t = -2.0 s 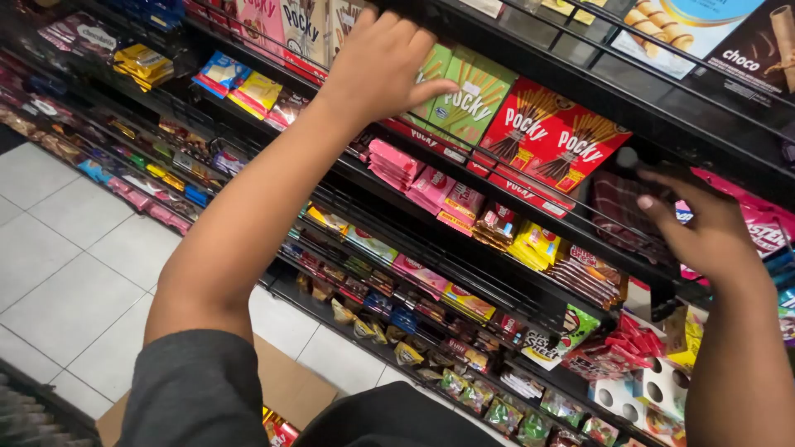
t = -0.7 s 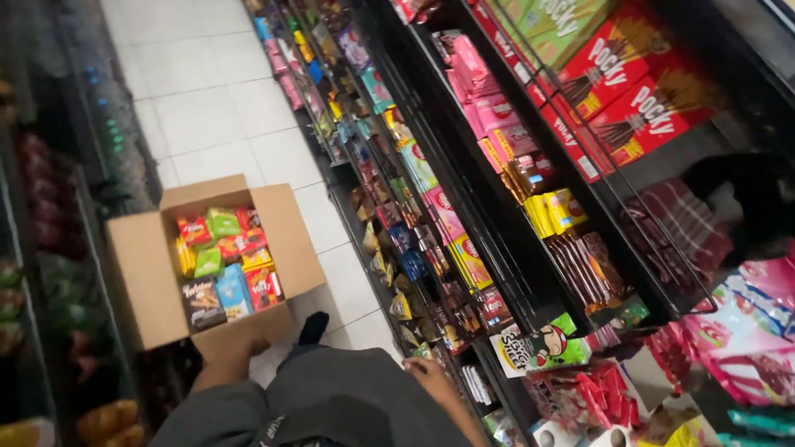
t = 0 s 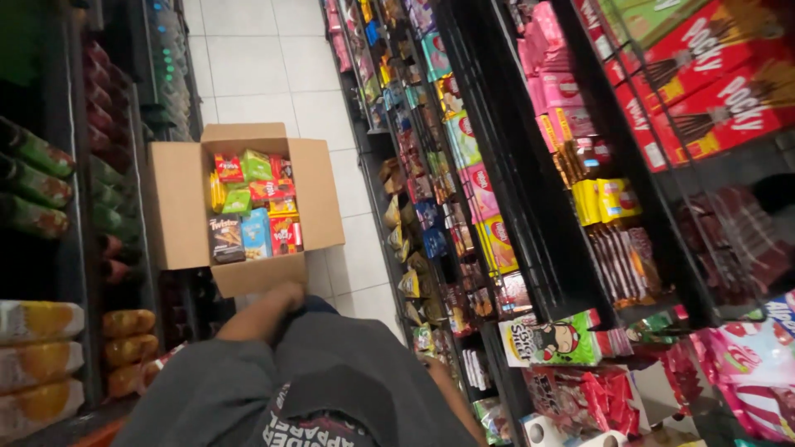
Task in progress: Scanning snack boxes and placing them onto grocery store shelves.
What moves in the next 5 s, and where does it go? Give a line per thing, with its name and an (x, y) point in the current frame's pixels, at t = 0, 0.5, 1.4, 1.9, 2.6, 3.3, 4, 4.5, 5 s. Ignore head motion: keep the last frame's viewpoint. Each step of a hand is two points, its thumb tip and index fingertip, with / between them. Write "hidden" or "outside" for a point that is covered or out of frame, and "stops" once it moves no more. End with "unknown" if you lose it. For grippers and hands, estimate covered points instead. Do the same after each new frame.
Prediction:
brown Twister choco box: (226, 240) (226, 240) (224, 209) (237, 219) (372, 265) (469, 301) (423, 275) (421, 286) (440, 301)
maroon plaid cloth: (735, 242) (735, 242) (735, 242) (735, 242) (735, 242) (735, 242) (771, 278) (539, 349) (396, 314)
left hand: (299, 301)/(300, 298) (271, 283)/(276, 281) (239, 190)/(236, 186) (228, 189)/(227, 190) (379, 234)/(382, 239) (475, 301)/(501, 306) (422, 256)/(451, 264) (418, 230)/(442, 255) (451, 259)/(458, 287)
right hand: (415, 365)/(418, 357) (393, 355)/(394, 346) (344, 298)/(342, 300) (342, 296)/(343, 297) (367, 282)/(370, 278) outside (752, 303)/(738, 304) (539, 352)/(551, 359) (381, 320)/(402, 304)

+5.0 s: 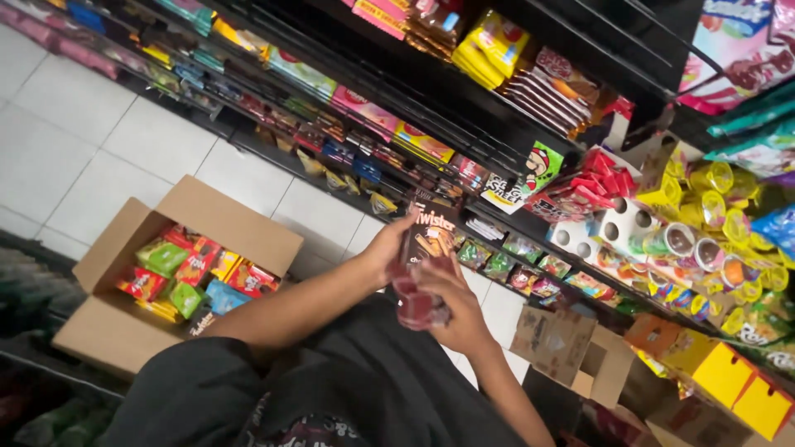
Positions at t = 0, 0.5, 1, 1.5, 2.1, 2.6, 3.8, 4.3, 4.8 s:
brown Twister choco box: (431, 232) (451, 251) (484, 209) (484, 236) (430, 204) (415, 205) (428, 199) (442, 188) (425, 175)
maroon plaid cloth: (420, 293) (475, 239) outside outside stops
black handheld barcode scanner: hidden hidden hidden outside (698, 260) (488, 271) (527, 267) (674, 244) outside
left hand: (419, 209)/(444, 223) (454, 216)/(478, 231) (442, 175)/(490, 181) (473, 221)/(487, 223) (406, 189)/(429, 183) (407, 181)/(404, 175) (408, 198)/(423, 186) (405, 196)/(429, 178) (383, 200)/(426, 161)
right hand: (415, 311)/(420, 287) (470, 261)/(482, 239) outside outside (629, 233)/(662, 225) (502, 287)/(496, 261) (509, 285)/(513, 264) (619, 255)/(617, 248) outside

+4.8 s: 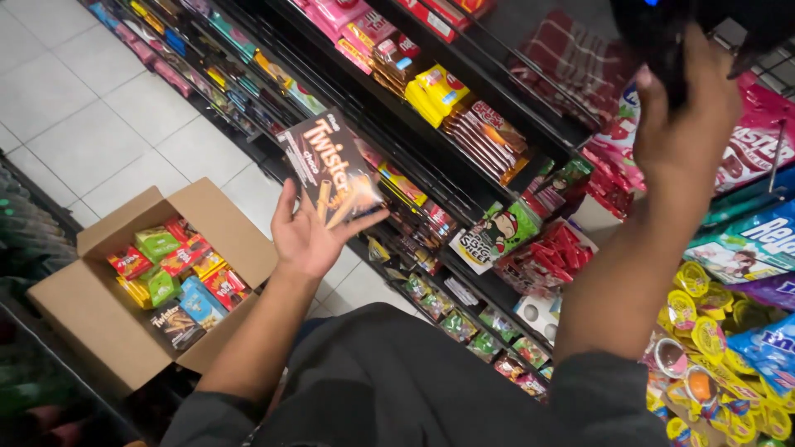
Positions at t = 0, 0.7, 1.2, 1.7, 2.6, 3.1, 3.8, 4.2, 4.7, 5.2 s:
brown Twister choco box: (332, 169) (300, 45) hidden hidden outside outside outside outside hidden hidden
black handheld barcode scanner: (656, 31) outside outside outside outside outside outside outside hidden hidden
left hand: (287, 180)/(335, 158) (322, 137)/outside unknown
right hand: (655, 80)/(691, 36) outside (724, 117)/(740, 101) (739, 168)/(753, 153) (755, 176)/(769, 157) (766, 174)/(777, 157) (776, 177)/(790, 162) (771, 183)/(785, 167) (574, 239)/(563, 236) (351, 274)/(350, 270)

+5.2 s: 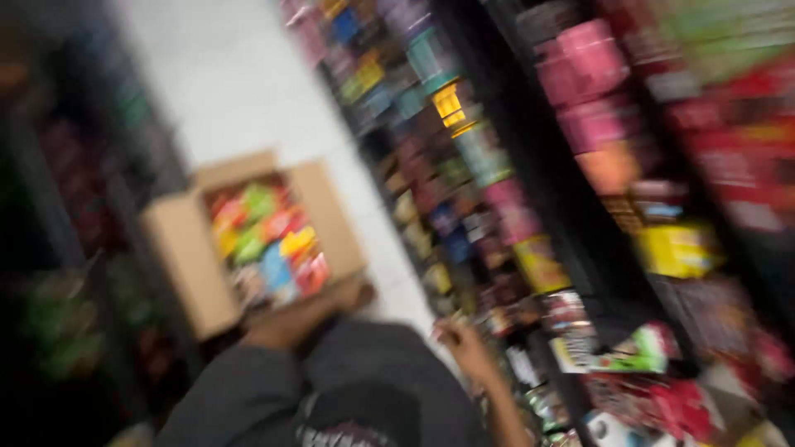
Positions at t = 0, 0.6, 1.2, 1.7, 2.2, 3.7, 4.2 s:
brown Twister choco box: (250, 287) (250, 287) (230, 210) (265, 253) (442, 294) (527, 365) (522, 343)
maroon plaid cloth: hidden hidden hidden hidden hidden outside (476, 378)
left hand: (370, 303)/(371, 302) (250, 254)/(240, 244) (234, 215)/(229, 206) (265, 256)/(264, 247) (438, 296)/(428, 267) (485, 313)/(524, 338) (503, 300)/(526, 335)
right hand: (439, 334)/(437, 327) (338, 304)/(339, 296) (337, 295)/(338, 288) (335, 296)/(336, 284) (434, 314)/(445, 303) outside (487, 382)/(496, 369)

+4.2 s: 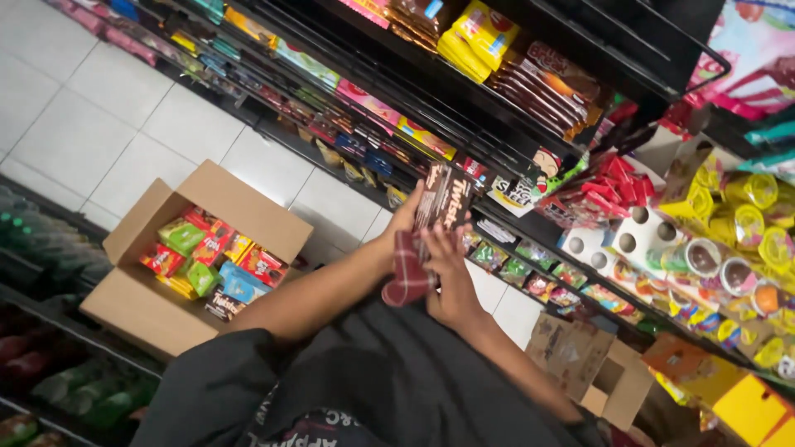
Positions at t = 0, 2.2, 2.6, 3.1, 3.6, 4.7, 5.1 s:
brown Twister choco box: (443, 209) (407, 210) (393, 193) (390, 172) (386, 173) (394, 136) (412, 89)
maroon plaid cloth: (407, 269) outside stops
black handheld barcode scanner: hidden hidden (690, 281) (458, 265) (450, 261) outside outside
left hand: (418, 179)/(460, 195) (384, 188)/(416, 186) (372, 170)/(396, 177) (366, 164)/(385, 162) (361, 170)/(376, 166) (357, 154)/(402, 122) (440, 176)/(326, 13)

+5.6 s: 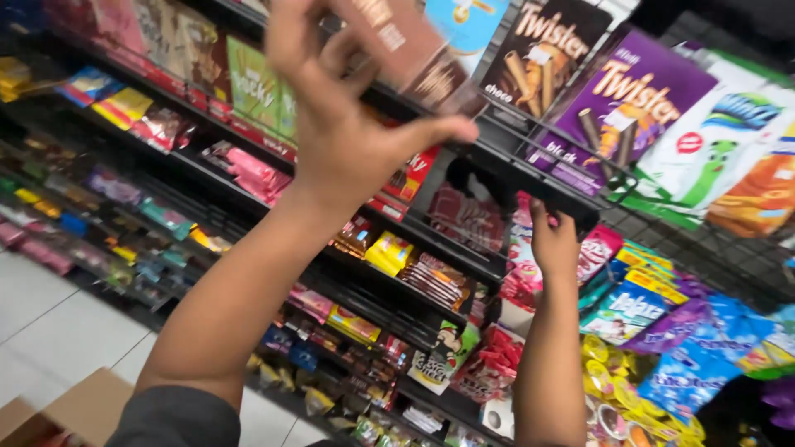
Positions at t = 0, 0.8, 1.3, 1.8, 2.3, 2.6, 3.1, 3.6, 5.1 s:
brown Twister choco box: (404, 47) (508, 38) (519, 40) (515, 46) (509, 50) (481, 68) hidden hidden hidden
left hand: (461, 145)/(345, 3) (490, 67)/outside (494, 70)/outside (492, 69)/outside (491, 79)/outside (374, 280)/(368, 277) outside outside outside/(152, 443)
right hand: (536, 203)/(547, 196) (565, 246)/(559, 245) (557, 240)/(551, 239) (559, 243)/(552, 241) (560, 249)/(555, 247) (460, 345)/(466, 354) outside outside outside

